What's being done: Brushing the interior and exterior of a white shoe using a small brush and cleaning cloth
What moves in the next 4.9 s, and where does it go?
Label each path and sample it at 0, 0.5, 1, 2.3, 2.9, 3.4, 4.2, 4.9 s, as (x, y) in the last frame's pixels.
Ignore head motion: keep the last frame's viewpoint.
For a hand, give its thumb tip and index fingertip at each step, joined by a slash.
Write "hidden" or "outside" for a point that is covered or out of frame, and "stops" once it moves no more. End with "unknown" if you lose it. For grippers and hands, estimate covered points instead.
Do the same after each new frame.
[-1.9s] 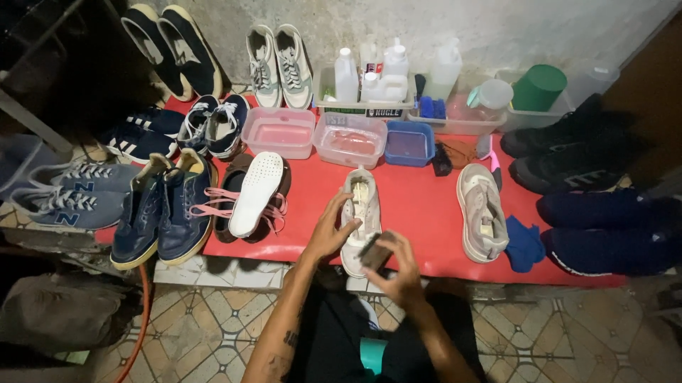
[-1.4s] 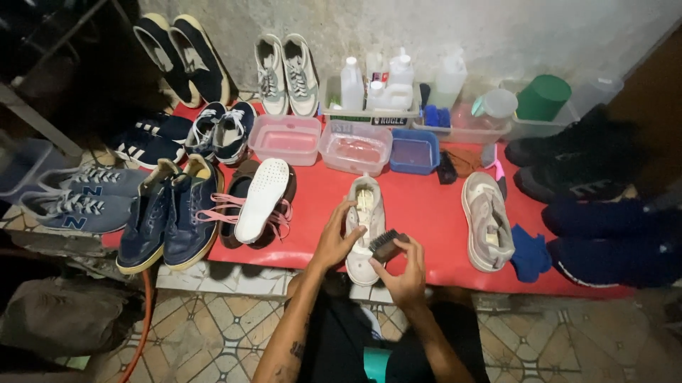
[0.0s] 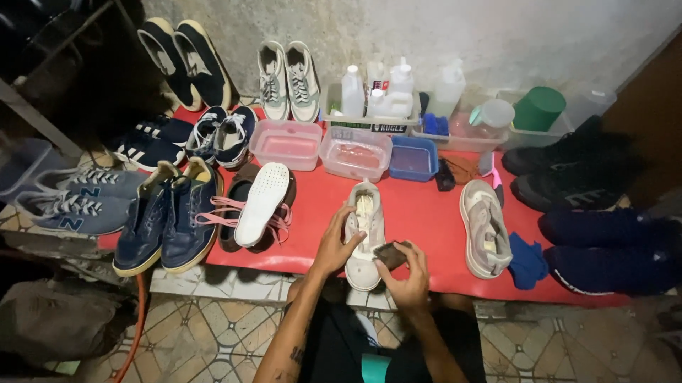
small wooden brush: (391, 255) (373, 270) (372, 264) (401, 245) (395, 252) (376, 258) (378, 258) (413, 255)
left hand: (363, 233)/(356, 210) (365, 234)/(357, 211) (364, 234)/(357, 211) (361, 230)/(343, 219) (364, 240)/(345, 224) (365, 241)/(346, 224) (367, 243)/(346, 225) (366, 241)/(343, 228)
right hand: (377, 264)/(394, 244) (358, 293)/(370, 260) (359, 280)/(372, 252) (387, 259)/(402, 232) (372, 267)/(389, 242) (363, 280)/(369, 257) (361, 276)/(369, 254) (397, 262)/(416, 247)

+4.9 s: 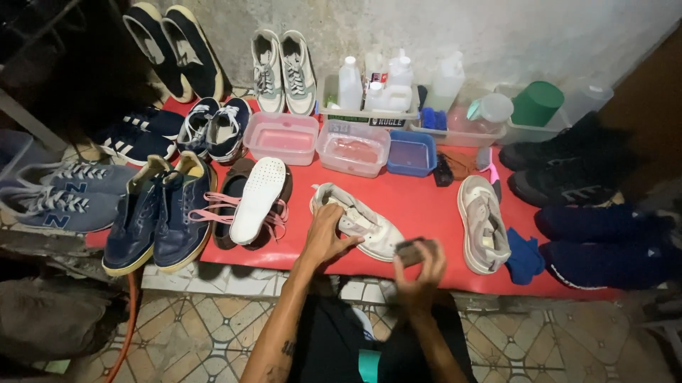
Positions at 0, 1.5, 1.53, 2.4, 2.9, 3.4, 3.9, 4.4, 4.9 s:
small wooden brush: (412, 252) (360, 272) (365, 269) (376, 263) (379, 249) (381, 241) (383, 243) (382, 245) (387, 250)
left hand: (365, 238)/(341, 225) (362, 239)/(343, 223) (361, 238)/(342, 223) (358, 229)/(353, 215) (358, 230)/(352, 215) (358, 229)/(352, 215) (358, 229)/(352, 215) (358, 230)/(351, 217) (341, 231)/(342, 214)
right hand: (396, 259)/(416, 244) (344, 292)/(348, 269) (350, 285)/(358, 263) (361, 285)/(374, 252) (369, 270)/(377, 240) (371, 260)/(376, 233) (377, 261)/(382, 234) (373, 262)/(383, 234) (373, 270)/(385, 240)

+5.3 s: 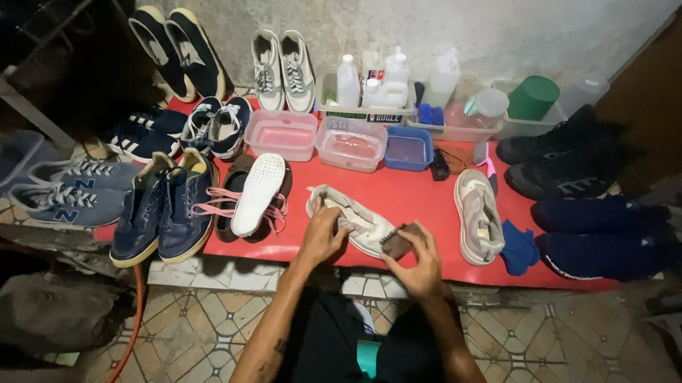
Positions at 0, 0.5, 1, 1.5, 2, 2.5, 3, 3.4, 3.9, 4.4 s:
small wooden brush: (401, 242) (386, 241) (371, 248) (362, 253) (378, 242) (390, 245) (374, 248) (388, 238) (385, 238) (405, 242)
right hand: (382, 258)/(399, 233) (367, 255)/(382, 236) (356, 263)/(364, 244) (349, 273)/(352, 249) (361, 258)/(372, 237) (370, 257)/(385, 240) (355, 262)/(367, 245) (367, 247)/(385, 232) (362, 247)/(381, 232) (381, 243)/(405, 234)

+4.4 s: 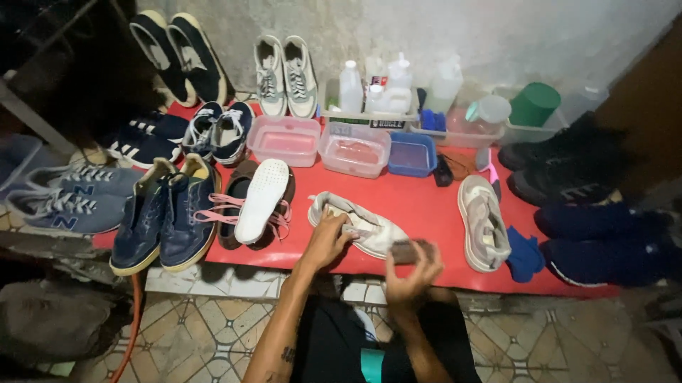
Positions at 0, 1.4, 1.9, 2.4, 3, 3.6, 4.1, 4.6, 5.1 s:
small wooden brush: (411, 252) (392, 270) (380, 246) (372, 247) (381, 239) (379, 236) (370, 250) (381, 239) (367, 257)
left hand: (356, 238)/(349, 228) (337, 232)/(339, 215) (340, 238)/(337, 221) stops
right hand: (387, 252)/(412, 243) (391, 276)/(399, 258) (368, 260)/(380, 236) (369, 270)/(373, 238) (374, 257)/(379, 231) (369, 253)/(378, 226) (365, 272)/(367, 240) (371, 255)/(381, 231) (361, 281)/(364, 247)

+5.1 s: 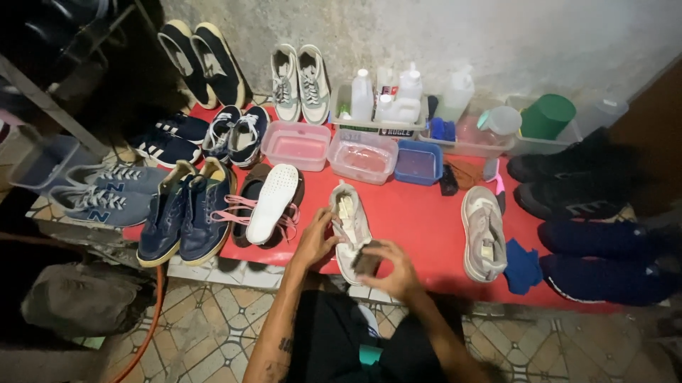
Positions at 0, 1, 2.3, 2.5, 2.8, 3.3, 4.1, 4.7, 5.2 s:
small wooden brush: (367, 261) (400, 252) (383, 251) (380, 254) (373, 264) (401, 233) (384, 253) (393, 250) (387, 255)
left hand: (344, 241)/(340, 224) (361, 244)/(348, 233) (364, 248)/(361, 245) stops
right hand: (360, 283)/(364, 252) (386, 266)/(396, 243) (366, 269)/(370, 250) (370, 274)/(368, 253) (363, 284)/(360, 263) (383, 246)/(396, 226) (368, 269)/(369, 249) (381, 264)/(394, 232) (372, 276)/(383, 254)

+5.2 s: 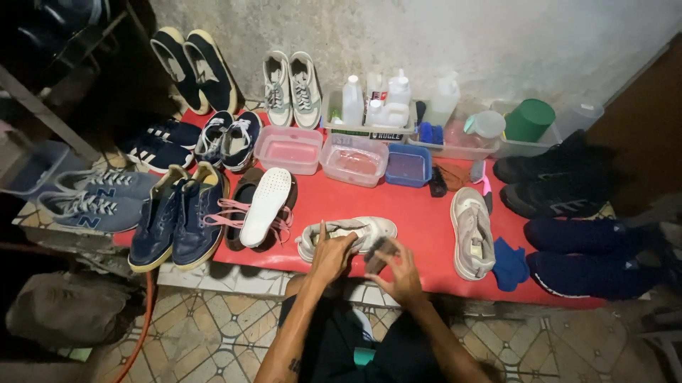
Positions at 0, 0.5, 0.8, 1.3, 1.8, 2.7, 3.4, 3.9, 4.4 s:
small wooden brush: (379, 255) (395, 244) (409, 245) (369, 266) (375, 259) (415, 244) stops
blue cleaning cloth: (510, 265) (510, 265) (510, 265) (510, 265) (510, 265) (510, 265) (509, 271) (494, 259) (370, 240)
left hand: (356, 250)/(356, 244) (352, 248)/(356, 245) (341, 250)/(356, 244) (341, 263)/(337, 243) (341, 261)/(338, 247) (347, 254)/(336, 243) (351, 247)/(342, 236) (354, 232)/(356, 229) (350, 237)/(354, 228)
right hand: (365, 276)/(376, 254) (382, 250)/(395, 235) (391, 254)/(411, 236) (355, 290)/(362, 259) (371, 278)/(377, 251) (507, 257)/(500, 253) (504, 290)/(509, 276) (504, 258)/(512, 261) (367, 252)/(362, 233)

